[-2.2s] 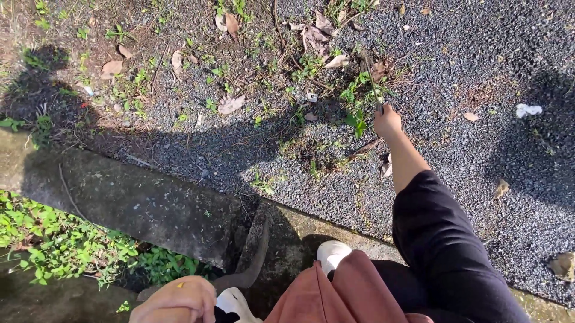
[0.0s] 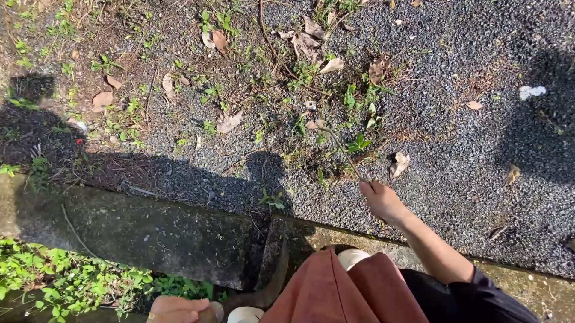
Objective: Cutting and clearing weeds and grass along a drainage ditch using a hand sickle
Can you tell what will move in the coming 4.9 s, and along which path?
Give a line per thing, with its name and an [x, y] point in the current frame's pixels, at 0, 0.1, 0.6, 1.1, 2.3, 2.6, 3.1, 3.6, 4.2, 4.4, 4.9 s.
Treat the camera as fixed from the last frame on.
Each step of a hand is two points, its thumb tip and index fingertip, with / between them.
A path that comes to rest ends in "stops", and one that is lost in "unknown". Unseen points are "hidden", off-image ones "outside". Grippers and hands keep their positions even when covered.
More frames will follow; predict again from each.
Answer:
wooden-handled sickle: [252, 300] [254, 302] [268, 311] [265, 302] outside outside outside outside outside outside [256, 320]
small metal hand rake: [345, 154] [369, 155] [373, 86] [414, 133] [355, 102] [374, 142] [327, 105] [307, 102] [311, 72] [311, 83] [371, 103]
long curved twig: [268, 40] [268, 40] [268, 40] [268, 40] [268, 40] [268, 40] [268, 40] [258, 60] [277, 62] stops
left hand: outside/[195, 301] [219, 319]/[206, 304] outside/[221, 321] [230, 310]/[221, 307] outside outside outside outside outside outside outside
right hand: [361, 182]/[364, 196] [373, 181]/[375, 194] [391, 110]/[386, 118] [415, 164]/[412, 176] [366, 124]/[367, 134] [387, 172]/[385, 188] [347, 127]/[351, 139] [324, 120]/[333, 131] [321, 98]/[324, 106] [326, 108]/[332, 115] [383, 132]/[381, 141]

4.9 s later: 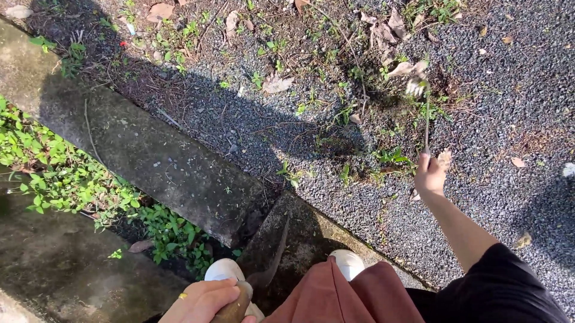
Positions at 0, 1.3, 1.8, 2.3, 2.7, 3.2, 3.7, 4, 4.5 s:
wooden-handled sickle: [259, 280] [249, 297] [255, 294] [257, 292] [252, 293] [252, 294] [241, 297] [242, 294] [238, 293]
small metal hand rake: [427, 121] [346, 116] [282, 49] [302, 112] [266, 85] [316, 121] [338, 152] [357, 125] [347, 103]
broad pale dry leaf: [278, 84] [278, 84] [278, 84] [278, 84] [278, 84] [287, 110] [297, 135] [303, 120] [303, 120]
left hand: [254, 312]/[240, 286] outside/[241, 303] unknown
right hand: [426, 154]/[419, 162] [361, 143]/[364, 156] [292, 82]/[298, 87] [323, 142]/[328, 152] [285, 109]/[292, 114] [339, 151]/[342, 159] [361, 178]/[368, 171] [372, 150]/[371, 161] [359, 139]/[361, 150]

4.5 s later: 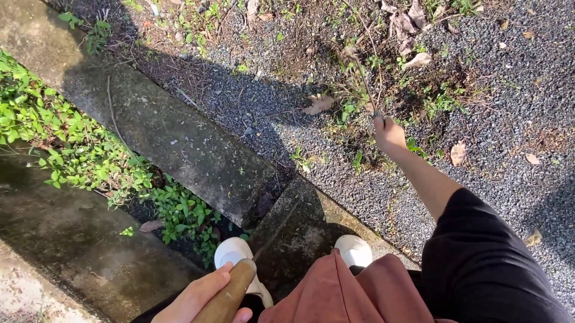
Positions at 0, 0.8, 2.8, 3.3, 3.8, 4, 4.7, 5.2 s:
wooden-handled sickle: [256, 256] [259, 255] [257, 249] [261, 244] [268, 240] [274, 240] [262, 254] [244, 247]
small metal hand rake: [366, 86] [392, 81] [442, 107] [428, 155] [441, 135] [434, 143] [410, 111] [382, 122]
left hand: [227, 289]/[228, 258] [223, 273]/[231, 265] [230, 307]/[226, 257] [222, 254]/[232, 245] [227, 279]/[231, 241] [258, 273]/[250, 235] [276, 267]/[262, 242] [253, 259]/[237, 239]
right hand: [376, 122]/[377, 134] [395, 114]/[389, 127] [440, 135]/[432, 146] [431, 191]/[425, 203] [433, 165]/[424, 172] [429, 181]/[419, 191] [413, 155]/[403, 161] [392, 168]/[392, 176]

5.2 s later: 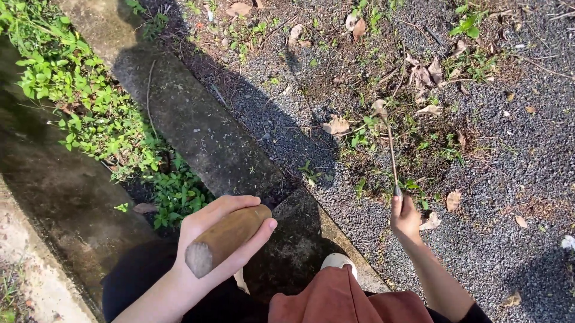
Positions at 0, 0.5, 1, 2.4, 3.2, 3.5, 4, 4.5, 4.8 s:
wooden-handled sickle: [264, 212] [160, 181] [126, 130] [181, 115] [227, 95] [237, 76] [221, 83] [199, 89] [182, 71]
small metal hand rake: [392, 153] [392, 160] [365, 152] [375, 61] [375, 9] [375, 26] [384, 80] [379, 46] [382, 64]
left hand: [270, 224]/[260, 203] [149, 183]/[137, 169] [128, 136]/[119, 127] [166, 109]/[158, 103] [214, 81]/[201, 77] [239, 83]/[228, 67] [220, 85]/[211, 76] [199, 96]/[188, 84] [199, 70]/[194, 68]
right hand: [393, 197]/[391, 205] [392, 205]/[395, 209] [386, 185]/[391, 193] [380, 98]/[380, 108] [375, 42]/[376, 48] [377, 58]/[376, 64] [390, 112]/[389, 119] [378, 79]/[380, 86] [372, 114]/[375, 119]

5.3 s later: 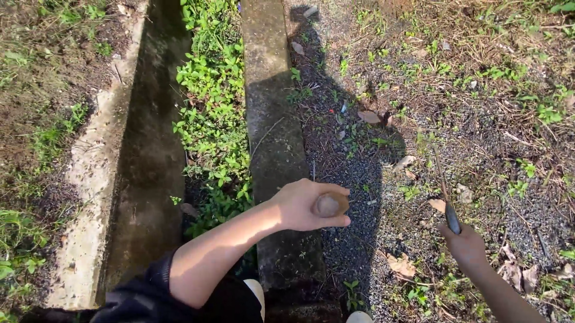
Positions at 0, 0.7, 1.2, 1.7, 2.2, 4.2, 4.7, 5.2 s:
wooden-handled sickle: [334, 204] [281, 194] [312, 233] [308, 201] [300, 162] hidden hidden [331, 161]
small metal hand rake: [442, 182] [381, 190] [388, 192] [399, 165] [411, 163] [427, 137] [436, 149] [424, 157]
left hand: [349, 222]/[350, 197] [280, 170]/[299, 195] [315, 247]/[311, 232] [297, 270]/[292, 246] [287, 256]/[281, 224] unknown
right hand: [438, 228]/[444, 239] [377, 227]/[381, 231] [381, 222]/[383, 228] [394, 206]/[396, 206] [398, 202]/[399, 204] [414, 179]/[410, 181] [434, 178]/[419, 190] [421, 188]/[409, 204]

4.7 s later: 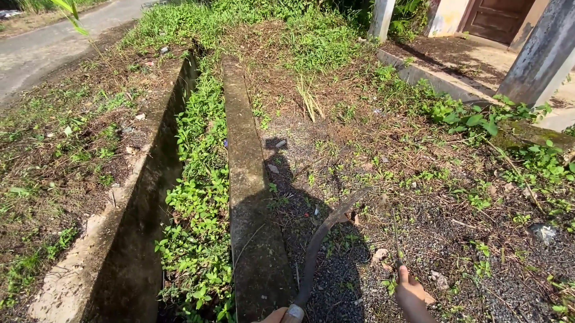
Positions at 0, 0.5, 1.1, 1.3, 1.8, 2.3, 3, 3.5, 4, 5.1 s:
wooden-handled sickle: hidden [308, 258] [310, 266] [312, 271] [306, 279] [299, 280] [297, 280] [307, 288] [306, 278] [307, 299]
small metal hand rake: [396, 239] [388, 247] [392, 248] [398, 242] [392, 235] [387, 233] [372, 238] [375, 239] [372, 244] [389, 247]
right hand: [403, 266]/[396, 280] [395, 277]/[391, 297] [401, 281]/[401, 284] [405, 275]/[404, 289] [406, 274]/[406, 288] [399, 273]/[398, 285] [385, 279]/[389, 285] [389, 280]/[392, 285] [386, 282]/[388, 292] [393, 278]/[390, 285]

